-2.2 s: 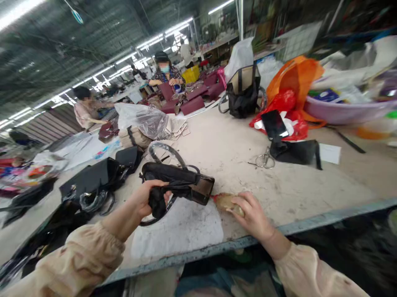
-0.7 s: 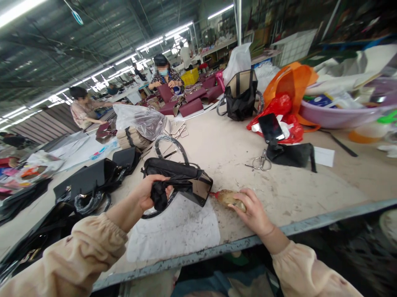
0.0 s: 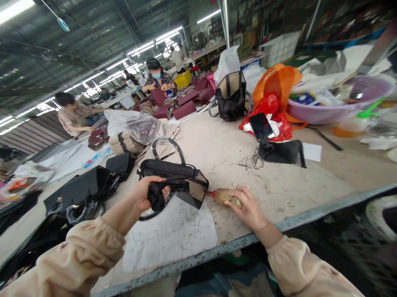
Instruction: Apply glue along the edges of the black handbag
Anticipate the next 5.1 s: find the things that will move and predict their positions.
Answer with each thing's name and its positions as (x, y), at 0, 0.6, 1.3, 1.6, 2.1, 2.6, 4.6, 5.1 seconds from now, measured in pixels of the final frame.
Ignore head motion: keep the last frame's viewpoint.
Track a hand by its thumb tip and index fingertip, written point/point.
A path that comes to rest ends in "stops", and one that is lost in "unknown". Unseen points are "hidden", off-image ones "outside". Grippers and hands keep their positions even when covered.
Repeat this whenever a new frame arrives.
black handbag with beige side panel: (174, 182) (178, 178) (180, 178) (180, 177) (179, 178) (180, 176) hidden (192, 170)
left hand: (164, 182)/(165, 183) (169, 175)/(170, 176) (171, 175)/(171, 178) (171, 175)/(172, 178) (169, 176)/(171, 178) (172, 173)/(173, 176) unknown
right hand: (228, 202)/(229, 195) (228, 204)/(229, 196) (226, 207)/(227, 200) (227, 206)/(228, 198) (228, 206)/(229, 198) (231, 199)/(232, 192) (238, 199)/(231, 193) (238, 201)/(228, 197)

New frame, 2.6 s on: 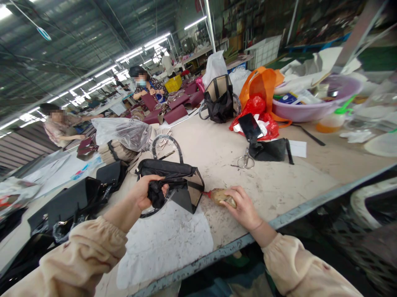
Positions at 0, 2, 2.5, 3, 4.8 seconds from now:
black handbag with beige side panel: (172, 182) hidden (184, 175) stops
right hand: (224, 201)/(225, 194) (231, 201)/(224, 196) (231, 203)/(221, 200) (233, 201)/(222, 198) (230, 194)/(227, 189)

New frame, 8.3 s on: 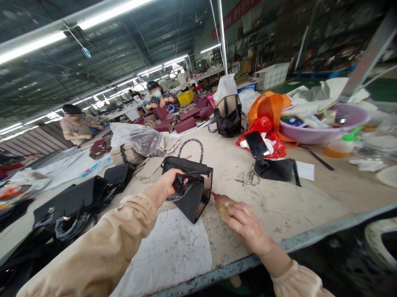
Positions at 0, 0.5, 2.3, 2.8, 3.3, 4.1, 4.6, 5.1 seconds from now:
glue squeeze bottle with red nozzle: (225, 206) (225, 204) (231, 194) (233, 188) (232, 185) (236, 183) (235, 185) (234, 187)
right hand: (231, 221)/(223, 219) (230, 220)/(223, 218) (240, 208)/(231, 207) (243, 200)/(233, 200) (241, 198)/(233, 198) (248, 199)/(238, 193) (247, 199)/(239, 194) (248, 203)/(238, 196)

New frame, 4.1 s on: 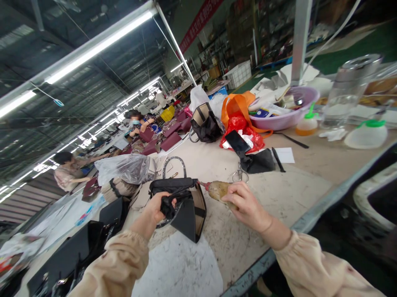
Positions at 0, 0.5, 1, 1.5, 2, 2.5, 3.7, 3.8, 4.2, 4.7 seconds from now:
glue squeeze bottle with red nozzle: (220, 191) (220, 192) (220, 195) (221, 195) (221, 193) (222, 204) (226, 195) (227, 196) stops
right hand: (235, 203)/(223, 201) (235, 203)/(224, 201) (237, 207)/(224, 203) (237, 206)/(225, 202) (235, 203)/(224, 200) (237, 212)/(225, 211) (228, 193)/(232, 189) stops

